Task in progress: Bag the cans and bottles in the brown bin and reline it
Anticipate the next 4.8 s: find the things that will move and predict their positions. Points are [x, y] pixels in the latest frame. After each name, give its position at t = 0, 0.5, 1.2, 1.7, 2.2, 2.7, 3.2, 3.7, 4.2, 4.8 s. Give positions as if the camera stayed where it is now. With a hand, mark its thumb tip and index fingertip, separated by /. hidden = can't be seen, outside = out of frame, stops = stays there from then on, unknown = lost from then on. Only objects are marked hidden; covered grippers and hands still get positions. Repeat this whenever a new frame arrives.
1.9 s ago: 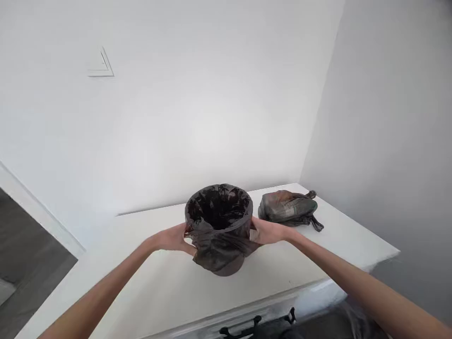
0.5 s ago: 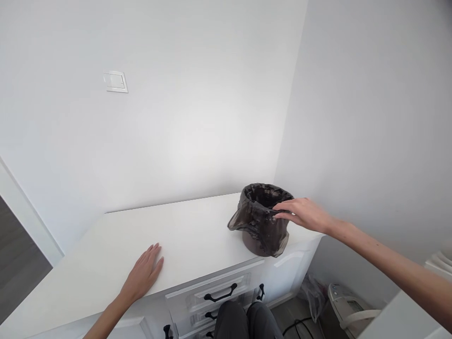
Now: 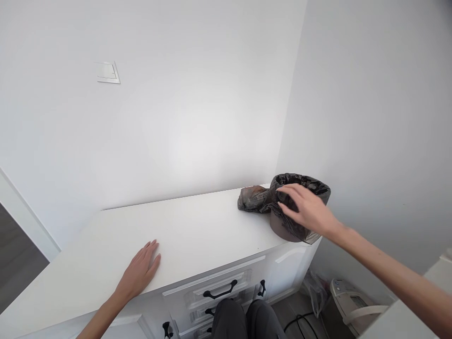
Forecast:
loose dark plastic trash bag: [254, 199] [251, 201] [219, 216] [223, 217] [223, 222] [227, 223] [224, 224] [219, 226] [222, 227] [229, 240]
left hand: [158, 257]/[159, 245] [158, 260]/[160, 246] [159, 258]/[162, 245] [226, 231]/[229, 226] [221, 244]/[220, 239] [206, 230]/[207, 230] [214, 236]/[213, 234] [191, 229]/[188, 227] [197, 227]/[195, 232] [211, 269]/[218, 269]
right hand: [282, 203]/[276, 190] [253, 207]/[247, 198] [250, 206]/[249, 204] [239, 227]/[233, 229] [235, 244]/[231, 240] [242, 237]/[242, 237] [230, 236]/[230, 236] [249, 229]/[249, 230] [251, 232]/[250, 237] [262, 273]/[253, 277]

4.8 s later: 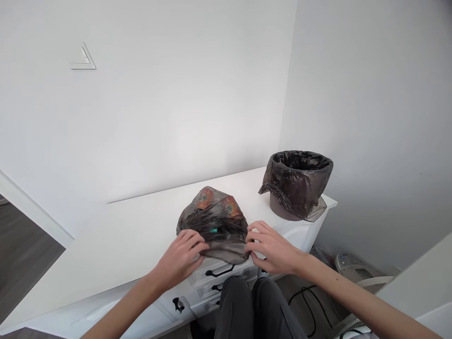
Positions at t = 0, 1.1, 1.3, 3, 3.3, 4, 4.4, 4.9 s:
loose dark plastic trash bag: [213, 224] [213, 226] [215, 223] [206, 232] stops
clear bottle with teal cap: [213, 231] [214, 224] [214, 223] [121, 220] stops
orange soda can: hidden hidden hidden [240, 222] [246, 227] [225, 260] [151, 267] [103, 255]
orange soda can: hidden hidden hidden [209, 207] [209, 207] [209, 207] [209, 207] [203, 219]
left hand: [203, 253]/[210, 252] [218, 229]/[215, 219] [211, 230]/[211, 218] [127, 204]/[110, 208] [126, 207]/[118, 211] [221, 278]/[215, 231] [161, 272]/[158, 243] [121, 247]/[98, 251]
right hand: [254, 254]/[245, 258] [231, 228]/[228, 212] [228, 221]/[228, 210] [243, 228]/[245, 215] [254, 235]/[253, 220] [236, 263]/[234, 246] [234, 254]/[227, 244] [218, 222]/[199, 216]

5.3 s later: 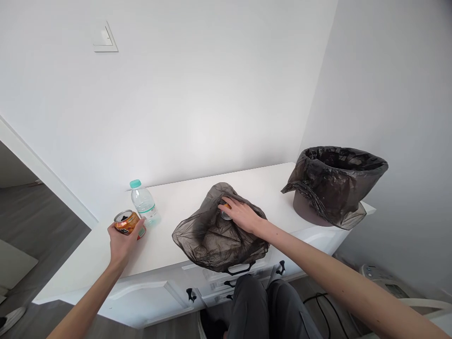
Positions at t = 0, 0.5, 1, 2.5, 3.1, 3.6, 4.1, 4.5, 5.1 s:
loose dark plastic trash bag: [219, 231] [219, 231] [219, 231] [219, 231] [219, 231] [219, 231] [235, 230] [238, 227] [235, 226]
clear bottle with teal cap: hidden hidden hidden [224, 224] [232, 228] [158, 227] [148, 217] [139, 217] [139, 217]
orange soda can: [226, 210] [258, 220] [264, 251] [108, 243] stops
left hand: [146, 221]/[123, 224] [168, 238]/[145, 230] [273, 265]/[262, 236] unknown
right hand: [236, 214]/[220, 208] [257, 230]/[257, 202] [289, 270]/[273, 226] [224, 229]/[213, 225] [239, 234]/[233, 210] [241, 211]/[232, 203] [231, 228]/[230, 214] [232, 222]/[230, 212] [257, 215]/[256, 212]

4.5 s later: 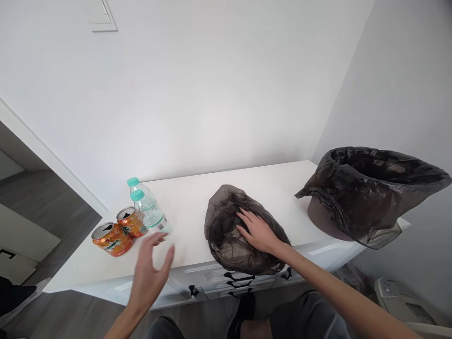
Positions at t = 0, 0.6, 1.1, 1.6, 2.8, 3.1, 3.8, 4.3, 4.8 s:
loose dark plastic trash bag: [244, 232] [240, 231] [237, 248] [225, 272] [232, 238] [229, 233] [205, 230] [204, 240] [210, 235]
left hand: [172, 242]/[160, 229] [172, 234]/[166, 226] [216, 243]/[209, 218] [167, 272]/[169, 270] [220, 282]/[231, 249] [205, 264]/[229, 249] unknown
right hand: [238, 227]/[236, 214] [266, 222]/[265, 218] [279, 268]/[278, 271] [262, 217]/[262, 212] [264, 214]/[255, 207] [280, 249]/[267, 226] [249, 242]/[250, 244] [232, 247]/[226, 228] [264, 247]/[263, 235]

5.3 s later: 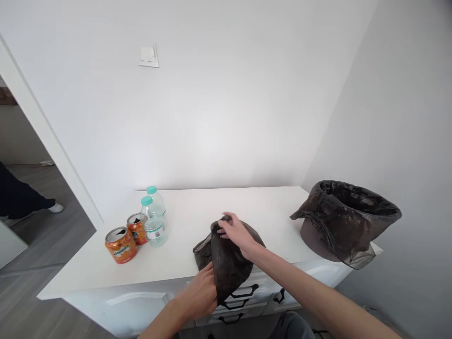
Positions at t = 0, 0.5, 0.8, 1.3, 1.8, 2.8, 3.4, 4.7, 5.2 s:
brown bin with black liner: [346, 223] [346, 223] [346, 223] [346, 223] [346, 223] [346, 223] [346, 223] [345, 220] [259, 216]
loose dark plastic trash bag: [227, 254] [222, 249] [224, 246] [220, 244] [214, 243] [230, 228] [272, 206] [289, 202] [289, 202]
right hand: [222, 223]/[224, 217] [234, 262]/[225, 237] [243, 247]/[240, 248] [223, 244]/[218, 231] [223, 237]/[218, 228] [223, 240]/[225, 229] [269, 207]/[267, 206] [330, 203]/[333, 194] [266, 209]/[263, 209]

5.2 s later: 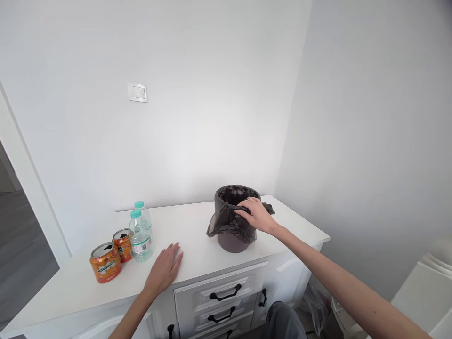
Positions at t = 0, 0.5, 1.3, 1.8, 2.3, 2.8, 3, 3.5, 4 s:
brown bin with black liner: [236, 218] [218, 222] stops
clear bottle with teal cap: [143, 215] [143, 215] [143, 215] [143, 215] [143, 215] [143, 215] [143, 215] [185, 165] [233, 197]
clear bottle with teal cap: [140, 236] [140, 236] [143, 240] [202, 181] [207, 204] hidden hidden hidden hidden
left hand: [182, 255]/[181, 248] [183, 256]/[183, 250] [155, 223]/[150, 216] [214, 166]/[206, 158] [223, 199]/[221, 197] [156, 191]/[151, 189] [146, 203]/[143, 198] [174, 159]/[165, 152] [230, 193]/[233, 191]
right hand: [238, 209]/[237, 211] [231, 245]/[245, 217] [241, 249]/[240, 229] [241, 246]/[240, 231] [242, 243]/[241, 231] stops

